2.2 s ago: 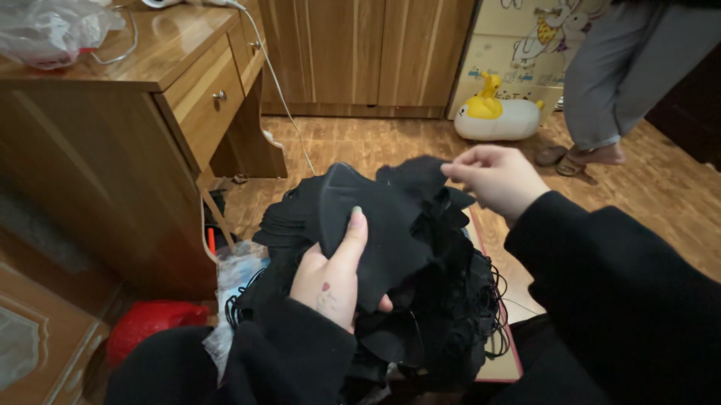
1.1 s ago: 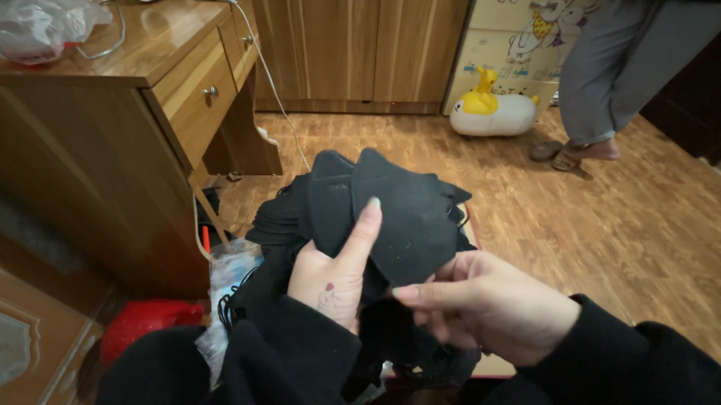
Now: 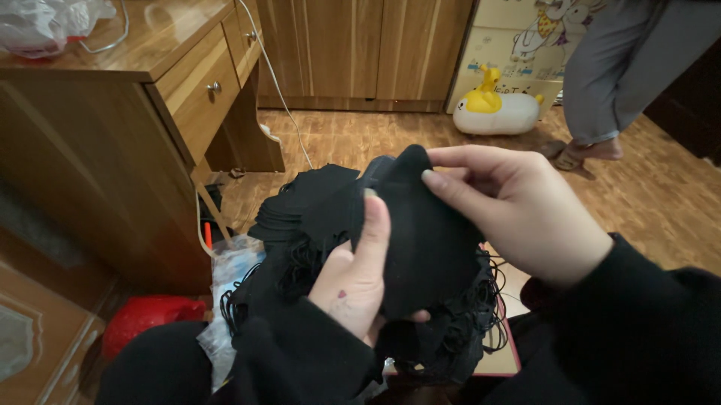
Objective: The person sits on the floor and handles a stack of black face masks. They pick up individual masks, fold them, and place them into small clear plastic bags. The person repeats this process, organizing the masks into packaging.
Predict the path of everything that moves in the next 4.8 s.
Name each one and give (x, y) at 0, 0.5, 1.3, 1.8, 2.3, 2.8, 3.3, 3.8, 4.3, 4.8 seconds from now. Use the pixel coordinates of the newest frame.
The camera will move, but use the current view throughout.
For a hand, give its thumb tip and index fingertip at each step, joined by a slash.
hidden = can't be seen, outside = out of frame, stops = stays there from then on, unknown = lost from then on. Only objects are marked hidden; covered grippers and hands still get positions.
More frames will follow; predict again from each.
stack of black face masks: (400, 242) (410, 236) (420, 208) (429, 209) (438, 209) (451, 211) (451, 214) (397, 221) (363, 224) (375, 233)
left hand: (373, 196)/(438, 249) (426, 231)/(430, 240) (432, 227)/(417, 230) (441, 240)/(428, 234) (447, 244)/(438, 241) (447, 249)/(448, 233) (448, 247)/(444, 238) (394, 213)/(399, 237) (354, 210)/(380, 227) (366, 220)/(384, 229)
right hand: (429, 182)/(414, 166) (421, 190)/(411, 174) (406, 210)/(416, 168) (420, 214)/(428, 165) (432, 223)/(435, 166) (449, 229)/(452, 166) (443, 235)/(451, 166) (475, 139)/(451, 162) (455, 186)/(463, 197) (468, 189)/(473, 191)

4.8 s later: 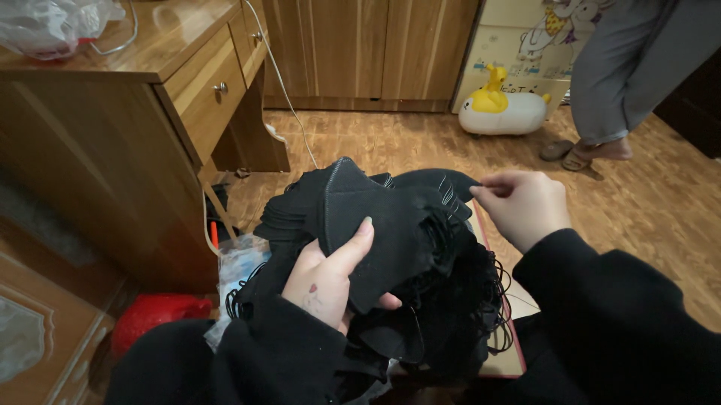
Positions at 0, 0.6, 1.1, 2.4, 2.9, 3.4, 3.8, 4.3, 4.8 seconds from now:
stack of black face masks: (381, 233) (385, 236) (387, 239) (413, 241) (400, 221) (442, 187) (437, 196) (436, 201) (428, 207)
single black face mask: (434, 183) (437, 174) (511, 128) (420, 239) hidden hidden hidden hidden hidden
clear plastic bag with blue print: hidden hidden hidden hidden hidden hidden (237, 269) (238, 259) (236, 254)
left hand: (372, 220)/(390, 229) (376, 222)/(390, 230) (378, 224)/(393, 231) (431, 227)/(432, 248) (397, 209)/(397, 239) (230, 190)/(236, 202) (233, 276)/(222, 291) (230, 284)/(224, 300) (217, 273)/(205, 291)
right hand: (475, 189)/(480, 191) (463, 190)/(469, 194) (551, 141)/(546, 133) (430, 204)/(400, 192) (471, 244)/(435, 214) (468, 167)/(449, 166) (461, 176)/(443, 178) (449, 181)/(438, 188) (456, 187)/(437, 194)

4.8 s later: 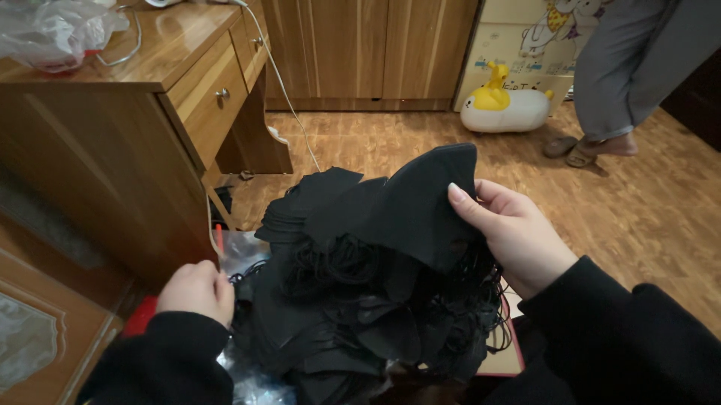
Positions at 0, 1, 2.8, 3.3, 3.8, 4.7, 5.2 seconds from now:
stack of black face masks: (426, 209) (424, 207) (432, 208) (434, 208) (409, 218) (378, 221) (434, 194)
clear plastic bag with blue print: (240, 256) (231, 241) hidden hidden (128, 256) (331, 194) (362, 202)
clear plastic bag: hidden hidden hidden hidden (147, 291) (253, 239) (301, 337)
left hand: (222, 276)/(211, 293) (209, 268)/(206, 281) (17, 333)/outside unknown
right hand: (452, 190)/(435, 196) (450, 189)/(431, 194) (461, 189)/(441, 192) (462, 186)/(443, 189) (444, 194)/(416, 198) (407, 203)/(394, 204) (461, 180)/(450, 180)

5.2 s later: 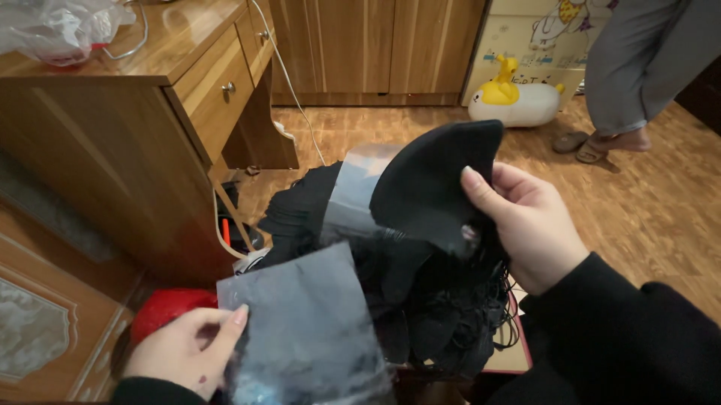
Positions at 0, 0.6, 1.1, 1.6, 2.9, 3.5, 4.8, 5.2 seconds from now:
stack of black face masks: (439, 189) (450, 161) (502, 147) (480, 213) (452, 192) (527, 163) (452, 219) (423, 306)
clear plastic bag with blue print: (366, 197) (364, 186) (356, 150) (351, 178) (378, 176) (365, 151) (360, 199) (370, 195)
clear plastic bag: (304, 332) (332, 340) stops
left hand: (245, 307)/(242, 333) (332, 215)/(302, 116) (336, 145)/(358, 156) (317, 199)/(348, 154) (411, 190)/(412, 176) (341, 191)/(344, 171) (342, 192)/(355, 203) (369, 226)/(379, 218)
right hand: (467, 174)/(455, 175) (482, 146)/(458, 149) (528, 132)/(503, 132) (513, 192)/(483, 169) (486, 171)/(417, 169) (546, 154)/(521, 136) (472, 204)/(463, 182) (411, 276)/(390, 227)

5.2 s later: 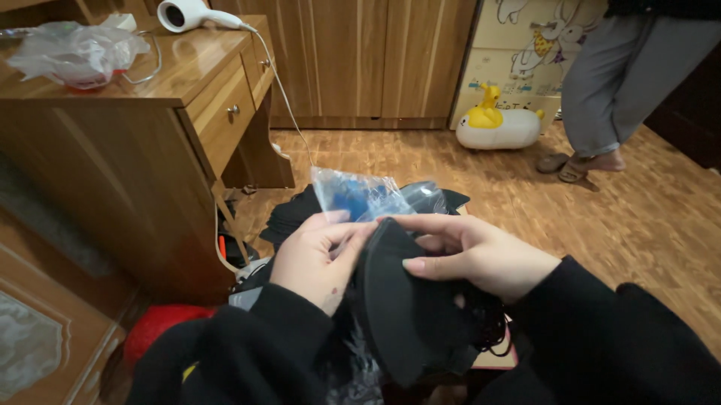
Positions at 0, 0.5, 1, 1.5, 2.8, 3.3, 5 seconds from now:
stack of black face masks: (415, 298) (422, 277) (409, 218) (400, 208) (405, 260) (394, 206) hidden
clear plastic bag with blue print: (366, 200) (370, 189) (381, 171) (394, 193) (427, 257) (391, 189) hidden
left hand: (365, 228)/(374, 222) (374, 220)/(388, 212) (405, 237)/(419, 226) (405, 238)/(423, 237) (382, 237)/(386, 240) (367, 221)/(366, 199) (253, 219)/(270, 220)
right hand: (403, 270)/(384, 229) (415, 241)/(393, 238) (431, 206)/(436, 221) (417, 227)/(418, 230) (405, 233)/(411, 214) (415, 224)/(398, 210) unknown

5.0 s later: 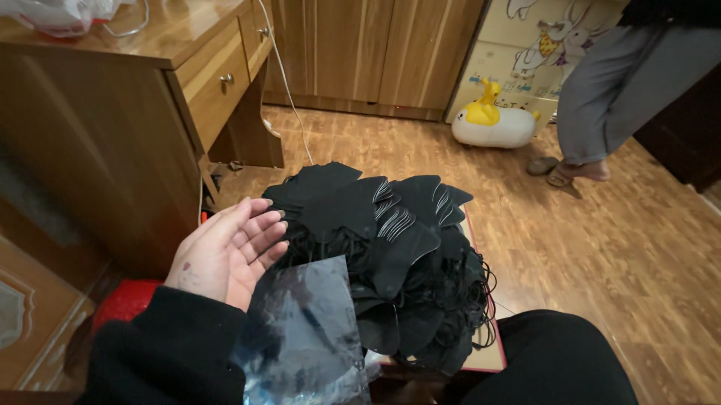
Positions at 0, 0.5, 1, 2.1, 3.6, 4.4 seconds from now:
left hand: (246, 203)/(263, 205) (255, 209)/(269, 210) (260, 214)/(277, 213) (266, 214)/(281, 214) (285, 231)/(297, 233) (286, 236)/(299, 235)

